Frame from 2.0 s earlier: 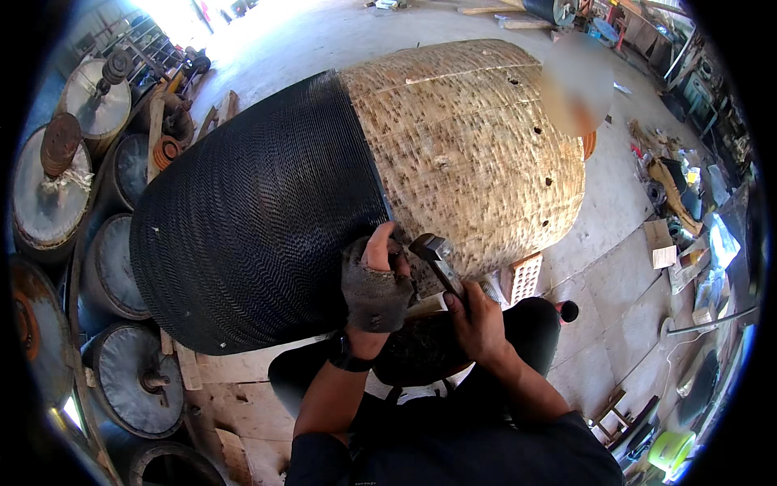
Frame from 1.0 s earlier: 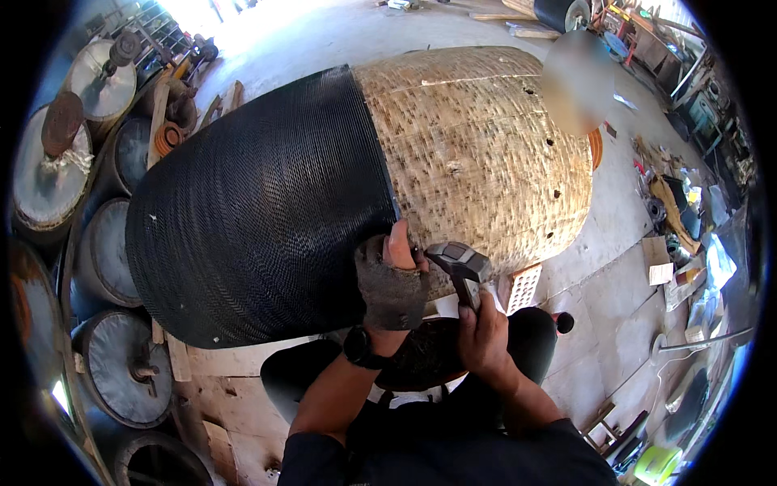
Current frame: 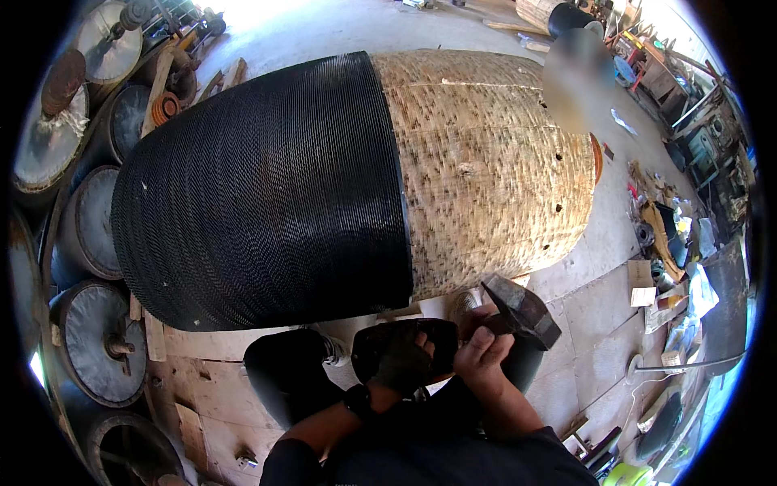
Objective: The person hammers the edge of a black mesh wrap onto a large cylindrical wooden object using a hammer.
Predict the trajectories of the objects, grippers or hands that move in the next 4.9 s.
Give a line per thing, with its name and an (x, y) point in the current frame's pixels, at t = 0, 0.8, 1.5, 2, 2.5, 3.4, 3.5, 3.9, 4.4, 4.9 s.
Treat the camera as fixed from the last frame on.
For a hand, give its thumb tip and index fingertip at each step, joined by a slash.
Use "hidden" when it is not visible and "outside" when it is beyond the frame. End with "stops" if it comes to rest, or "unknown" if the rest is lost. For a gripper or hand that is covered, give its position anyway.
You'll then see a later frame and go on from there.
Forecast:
steel hammer: (510, 316) (444, 271) (457, 276) (511, 327) (448, 276) (478, 309) (471, 316) (457, 295) (454, 297) (445, 297)
large wooden drum with black mesh wrap: (364, 187) (364, 187) (364, 187) (364, 187) (364, 187) (364, 202) (367, 210) (384, 234) stops
left hand: (430, 357)/(426, 351) (403, 311)/(403, 300) (351, 206)/(368, 180) (356, 206)/(363, 187) (352, 205)/(363, 183) (343, 198)/(348, 175) (335, 193)/(342, 172) (391, 278)/(395, 267) (406, 301)/(414, 279) (414, 297)/(417, 267)
right hand: (466, 320)/(468, 311) (459, 307)/(458, 306) (460, 311)/(461, 304) (465, 316)/(465, 318) (452, 307)/(461, 298) (449, 327)/(461, 310) (447, 322)/(458, 311) (453, 326)/(464, 326) (451, 328)/(464, 330) (453, 332)/(462, 334)

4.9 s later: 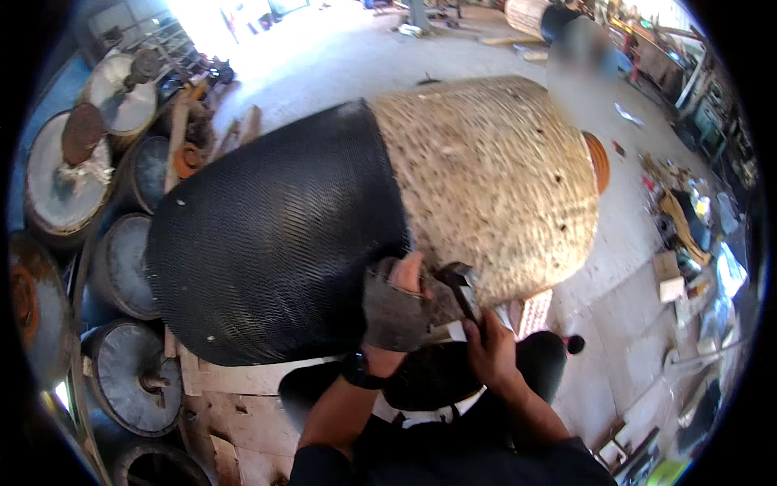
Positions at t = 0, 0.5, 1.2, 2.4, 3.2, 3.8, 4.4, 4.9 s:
steel hammer: (461, 290) (467, 291) (468, 290) (503, 317) (507, 307) (540, 334) (481, 294) (530, 331)
left hand: (427, 286)/(426, 253) (440, 281)/(425, 242) (436, 274)/(424, 234) (466, 384)/(457, 368) (468, 382)/(462, 367) (366, 235)/(368, 216) (369, 232)/(368, 210) (365, 228)/(372, 207)
right hand: (472, 325)/(482, 327) (477, 323)/(483, 325) (474, 320)/(481, 319) (481, 335)/(486, 327) (484, 330)/(490, 325) (495, 341)/(494, 336) (481, 329)/(488, 326) (486, 332)/(492, 327)

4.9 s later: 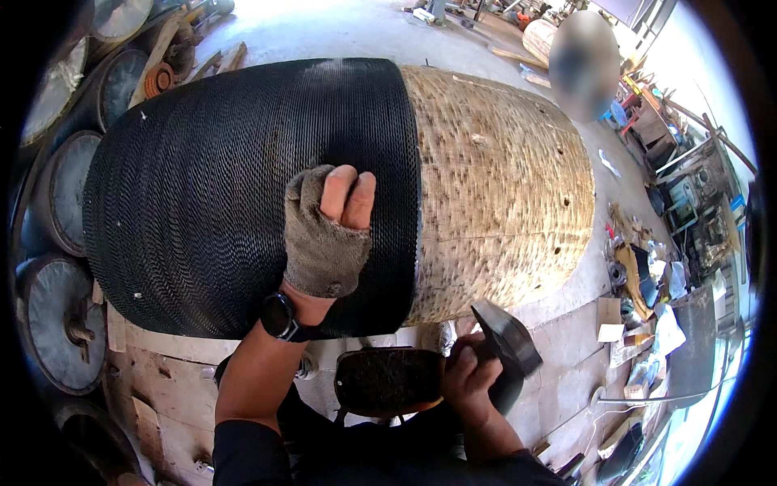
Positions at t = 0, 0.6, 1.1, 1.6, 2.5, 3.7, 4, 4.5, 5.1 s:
steel hammer: (499, 343) (440, 321) (442, 326) (442, 323) (439, 323) (486, 341) (455, 323) (516, 384) (481, 353)
large wooden drum with black mesh wrap: (357, 196) (367, 222) (359, 223) stops
left hand: (350, 198)/(370, 175) (356, 210)/(374, 182) (403, 315)/(418, 293) (402, 311)/(417, 277) (412, 381)/(417, 358) (421, 390)/(417, 374) (371, 283)/(378, 269) (372, 274)/(383, 259) (369, 272)/(384, 259)
right hand: (453, 336)/(459, 332) (437, 353)/(449, 348) (441, 359)/(449, 356) (442, 358)/(449, 349) (443, 355)/(451, 347) (458, 367)/(457, 360) (450, 360)/(448, 353) (460, 369)/(460, 366) (449, 360)/(454, 351)

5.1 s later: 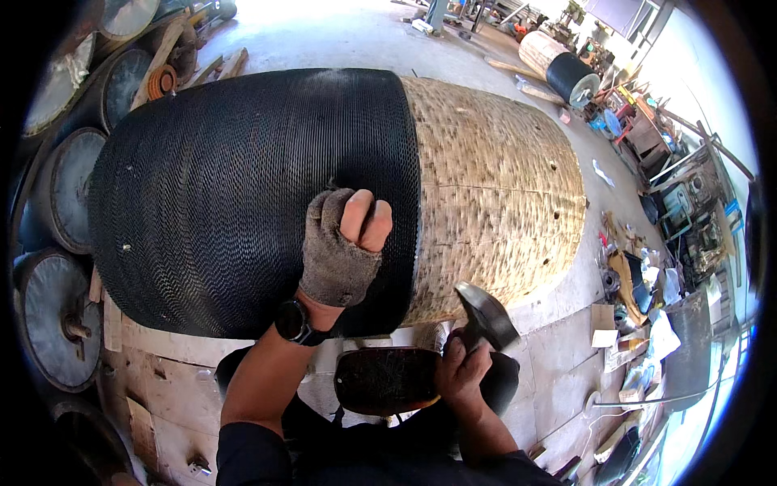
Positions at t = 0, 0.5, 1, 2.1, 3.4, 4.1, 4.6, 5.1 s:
steel hammer: (481, 322) (436, 302) (440, 321) (444, 331) (460, 352) (473, 358) (439, 337) (440, 354)
large wooden drum with black mesh wrap: (357, 202) (356, 215) (360, 228) (360, 228) (360, 228) (360, 228) (366, 263) (383, 289)
left hand: (368, 221)/(384, 201) (356, 205)/(371, 188) (404, 320)/(414, 307) (407, 380)/(412, 359) (362, 272)/(374, 252) (364, 275)/(372, 258) (350, 259)/(361, 248) (405, 356)/(412, 346)
right hand: (448, 330)/(453, 322) (434, 335)/(447, 327) (438, 356)/(447, 349) (439, 361)/(449, 354) (449, 376)/(454, 369) (450, 375)/(453, 366) (435, 363)/(448, 363) (438, 382)/(449, 382)

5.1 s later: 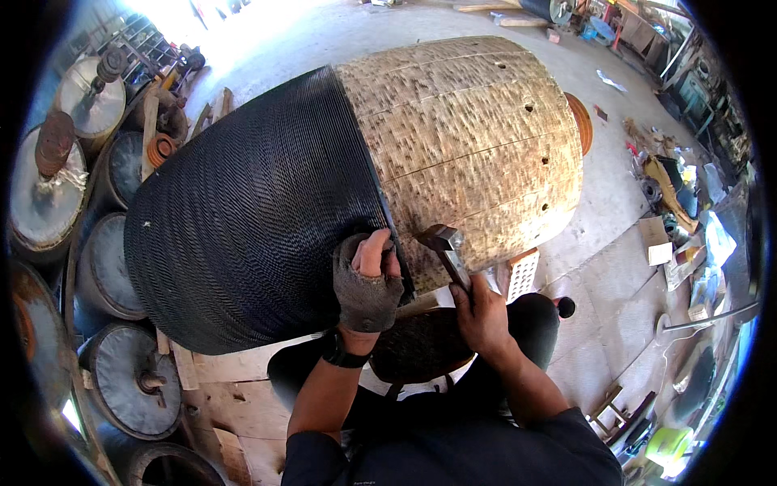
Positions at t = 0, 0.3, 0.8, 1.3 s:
left hand: (391, 251)/(388, 230) (389, 253)/(386, 223) (404, 247)/(389, 210) (410, 247)/(387, 207)

